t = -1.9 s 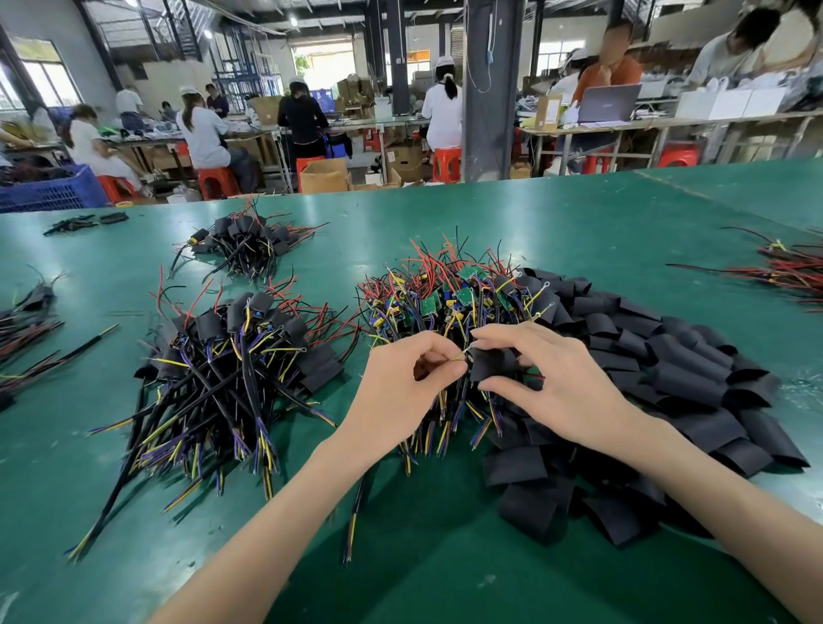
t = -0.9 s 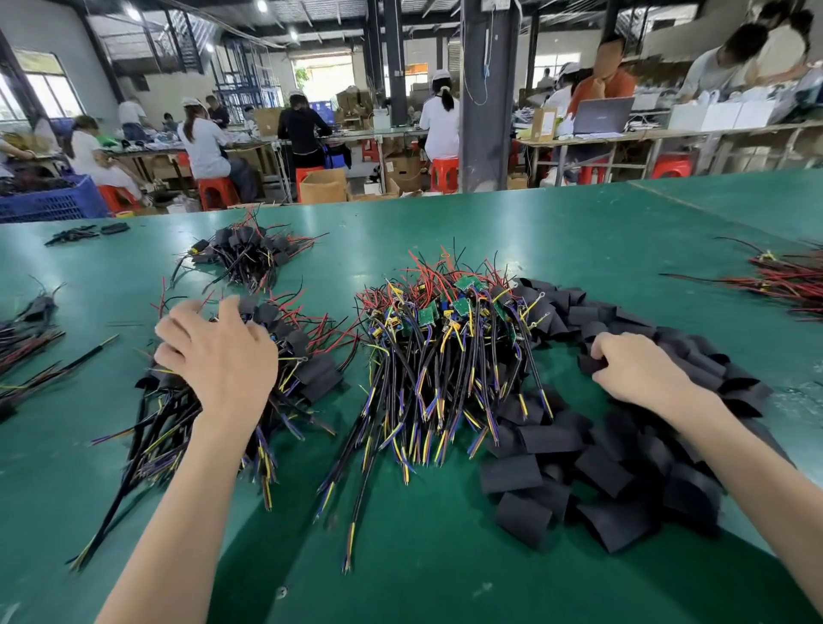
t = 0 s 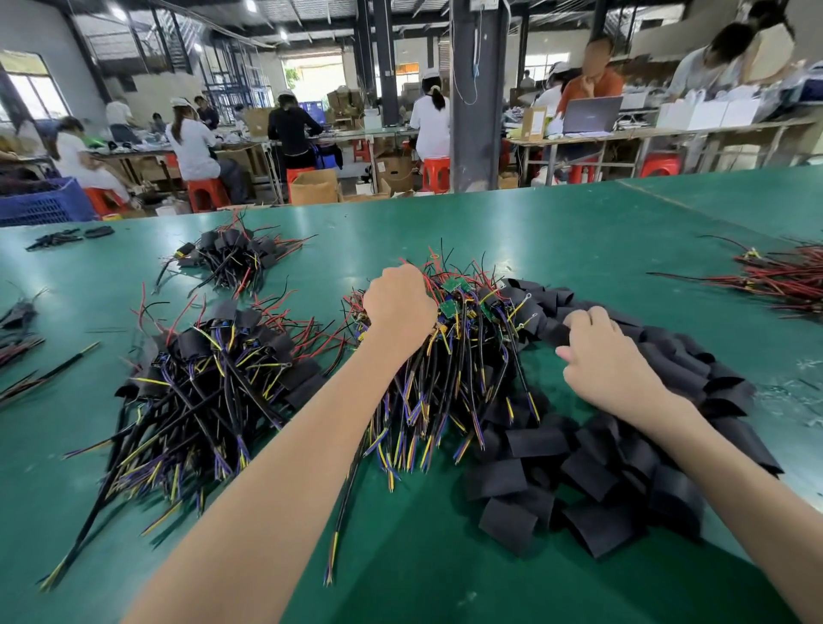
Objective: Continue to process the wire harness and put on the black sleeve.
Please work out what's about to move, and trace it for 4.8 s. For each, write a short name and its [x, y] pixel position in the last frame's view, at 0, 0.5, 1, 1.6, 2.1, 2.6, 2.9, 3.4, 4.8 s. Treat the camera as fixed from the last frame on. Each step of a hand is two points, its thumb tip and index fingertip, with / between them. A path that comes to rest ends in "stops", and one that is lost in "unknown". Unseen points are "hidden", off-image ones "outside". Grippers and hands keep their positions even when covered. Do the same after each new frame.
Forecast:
wire harness with circuit board: hidden hidden [412, 273] [369, 253] [392, 357] [393, 372] [389, 374] [410, 376] [443, 383]
black sleeve: hidden [551, 327] [540, 323] [526, 335] [513, 340] [515, 339] [512, 337] [495, 355] [467, 381]
left hand: [410, 301]/[406, 296] [418, 317]/[420, 305] [410, 272]/[409, 278] [394, 245]/[390, 259] [411, 353]/[420, 365] [412, 369]/[421, 383] [409, 369]/[415, 380] [396, 391]/[440, 349] [435, 383]/[434, 376]
right hand: [562, 349]/[570, 330] [552, 344]/[553, 319] [550, 349]/[541, 314] [510, 347]/[517, 326] [509, 360]/[508, 329] [508, 359]/[505, 325] [511, 356]/[504, 322] [498, 371]/[488, 337] [466, 401]/[450, 368]

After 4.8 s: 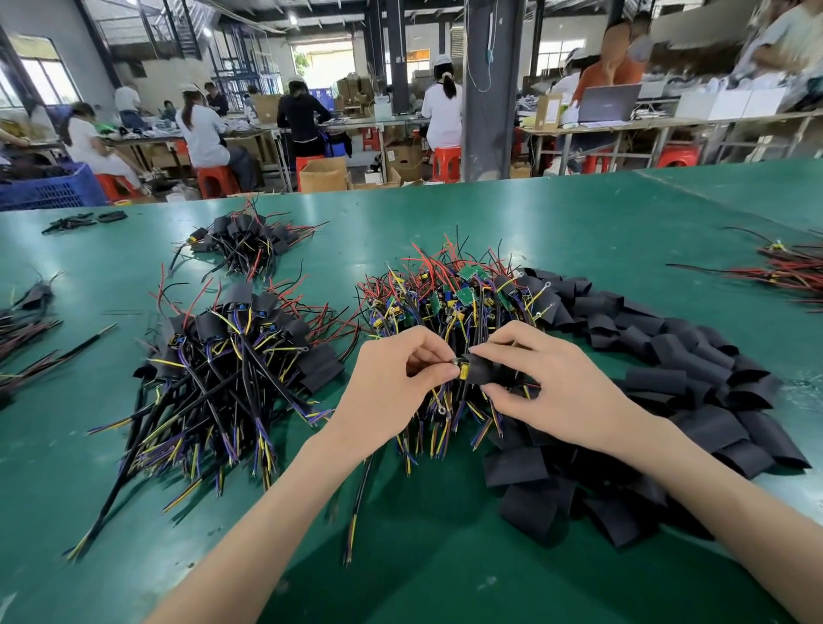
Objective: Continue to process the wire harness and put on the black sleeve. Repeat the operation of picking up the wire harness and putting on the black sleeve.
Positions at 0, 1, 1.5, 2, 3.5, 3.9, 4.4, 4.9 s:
wire harness with circuit board: [463, 369] [455, 364] [275, 251] hidden hidden hidden hidden hidden
black sleeve: [486, 368] [476, 363] [290, 235] hidden hidden hidden hidden hidden
wire harness with circuit board: hidden hidden hidden hidden [435, 236] [423, 242] [400, 254] [402, 307]
black sleeve: hidden hidden hidden hidden [586, 303] [574, 301] [567, 313] [533, 330]
left hand: [455, 369]/[454, 362] [447, 368]/[456, 360] [254, 275]/[271, 255] [234, 311]/[216, 293] [435, 197]/[441, 195] [418, 247]/[424, 250] [382, 239]/[394, 236] [402, 306]/[405, 297]
right hand: [485, 388]/[470, 354] [487, 360]/[480, 320] [580, 333]/[576, 333] [592, 344]/[590, 325] [587, 309]/[579, 282] [571, 313]/[565, 285] [553, 318]/[547, 290] [529, 347]/[521, 297]

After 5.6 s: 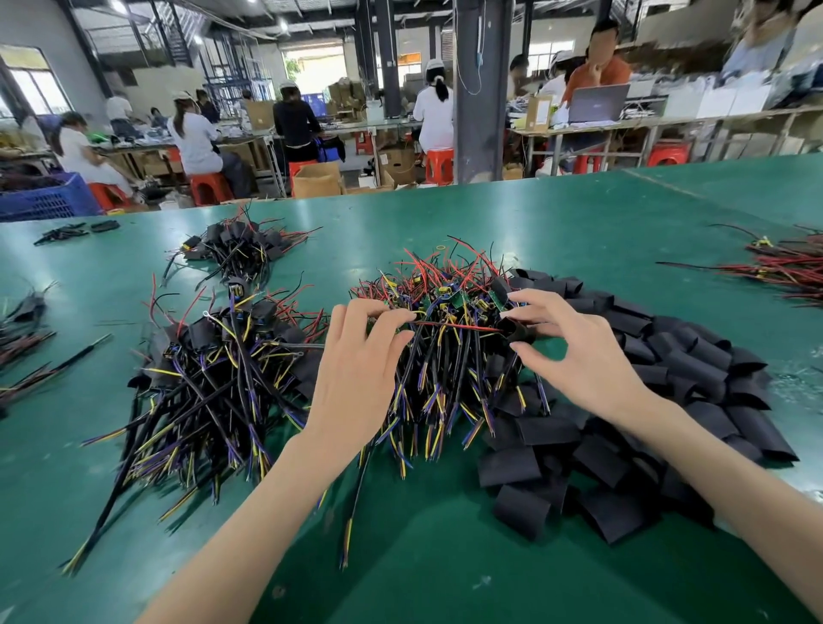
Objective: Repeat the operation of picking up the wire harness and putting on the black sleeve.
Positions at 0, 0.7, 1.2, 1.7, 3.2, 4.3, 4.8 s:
wire harness with circuit board: [405, 323] [450, 360] [456, 371] [457, 374] [454, 371] [388, 309] [212, 320]
black sleeve: [518, 329] [487, 354] [490, 371] [486, 377] [478, 370] [396, 308] [209, 315]
left hand: [402, 325]/[403, 312] [442, 369]/[443, 347] [439, 374]/[447, 356] [446, 380]/[461, 357] [448, 376]/[454, 370] [384, 281]/[373, 292] [214, 317]/[215, 304]
right hand: [514, 347]/[505, 296] [488, 372]/[467, 320] [484, 386]/[466, 336] [484, 388]/[487, 369] [471, 388]/[467, 361] [513, 322]/[500, 316] [589, 293]/[581, 298]

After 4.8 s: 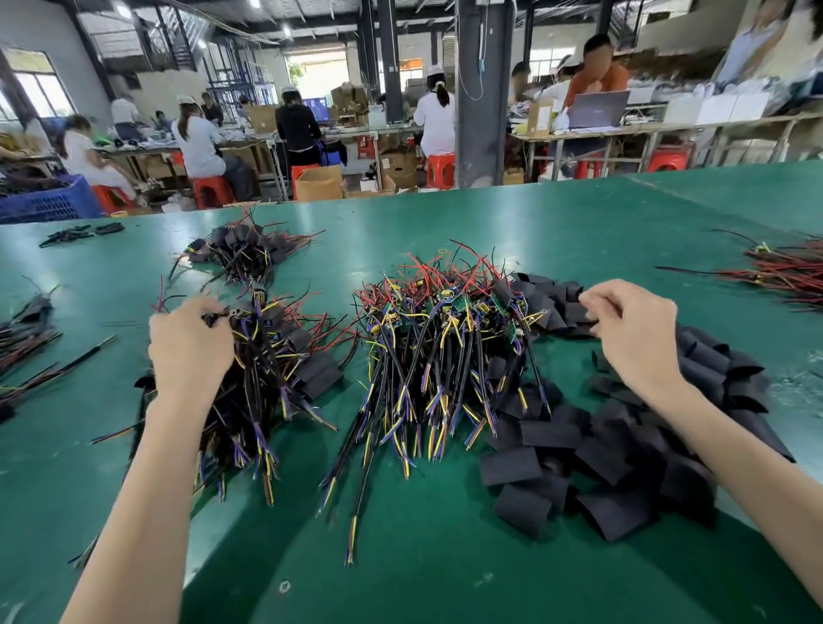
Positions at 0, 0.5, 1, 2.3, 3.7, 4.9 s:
wire harness with circuit board: hidden hidden hidden [400, 326] [416, 344] [459, 365]
black sleeve: hidden hidden hidden [568, 309] [539, 315] [488, 360]
left hand: [220, 319]/[222, 305] [250, 304]/[229, 294] [463, 281]/[444, 291] [408, 329]/[409, 326] [417, 349]/[424, 346] [460, 371]/[453, 348]
right hand: [589, 297]/[581, 302] [608, 347]/[613, 329] [610, 338]/[628, 332] [561, 317]/[567, 292] [534, 328]/[521, 289] [478, 378]/[466, 327]

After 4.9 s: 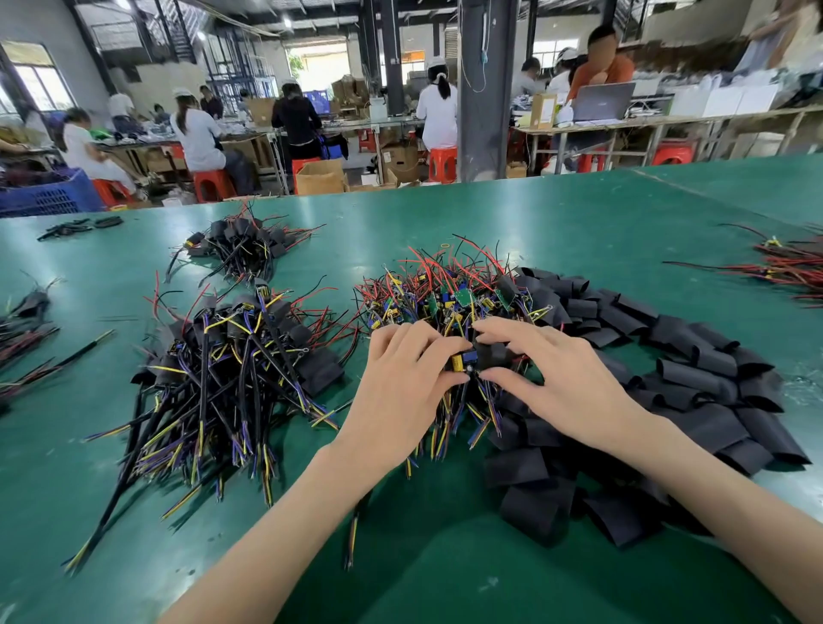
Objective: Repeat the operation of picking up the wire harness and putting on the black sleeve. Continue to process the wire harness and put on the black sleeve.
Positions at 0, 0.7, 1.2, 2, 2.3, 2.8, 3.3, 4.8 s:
wire harness with circuit board: [463, 362] [461, 368] [465, 362] [468, 375] [466, 373] [481, 372] [468, 372] hidden
black sleeve: [492, 356] [492, 368] [494, 365] [489, 373] [485, 373] [505, 377] [490, 377] hidden
left hand: [464, 367]/[457, 344] [466, 380]/[463, 337] [457, 371]/[460, 334] [455, 376]/[476, 334] [455, 367]/[476, 322] [468, 370]/[488, 339] [463, 368]/[471, 316] [263, 312]/[236, 303]
right hand: [482, 375]/[470, 322] [483, 384]/[474, 353] [481, 381]/[477, 350] [482, 384]/[476, 364] [475, 385]/[472, 366] [486, 396]/[474, 383] [470, 401]/[460, 363] [579, 354]/[590, 343]

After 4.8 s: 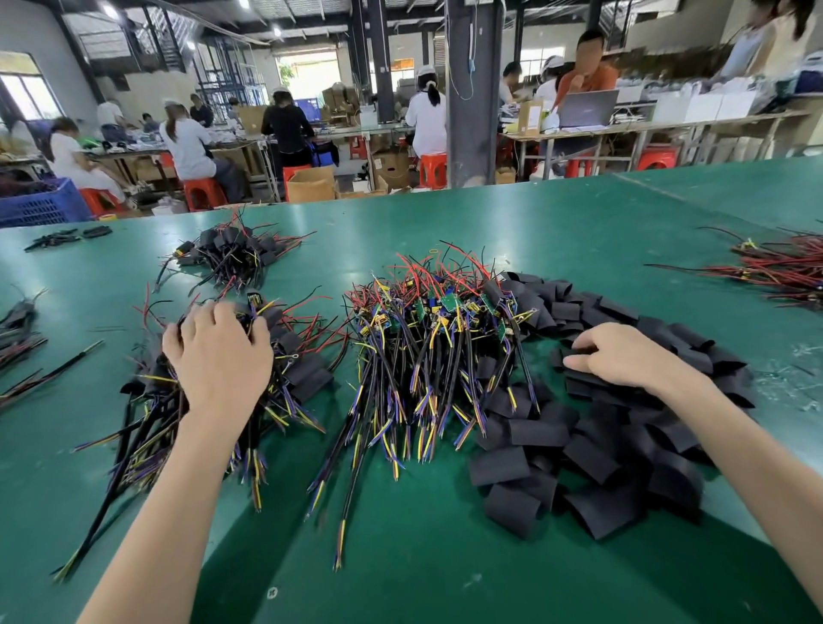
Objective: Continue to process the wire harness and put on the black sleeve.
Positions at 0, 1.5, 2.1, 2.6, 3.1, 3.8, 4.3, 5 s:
wire harness with circuit board: hidden [337, 123] [390, 325] [392, 337] [395, 352] [421, 360] [439, 368] [442, 371]
black sleeve: hidden [550, 333] [520, 345] [507, 353] [511, 334] [492, 352] [473, 366] [473, 370]
left hand: [252, 321]/[225, 313] [342, 119]/[361, 90] [394, 322]/[397, 321] [397, 333]/[401, 331] [397, 352]/[404, 343] [412, 351]/[425, 313] [439, 382]/[432, 352] [437, 380]/[440, 344]
right hand: [563, 356]/[574, 346] [521, 340]/[544, 332] [503, 362]/[509, 335] [490, 368]/[493, 338] [496, 354]/[499, 320] [488, 370]/[482, 327] [472, 383]/[462, 346] [469, 389]/[461, 349]

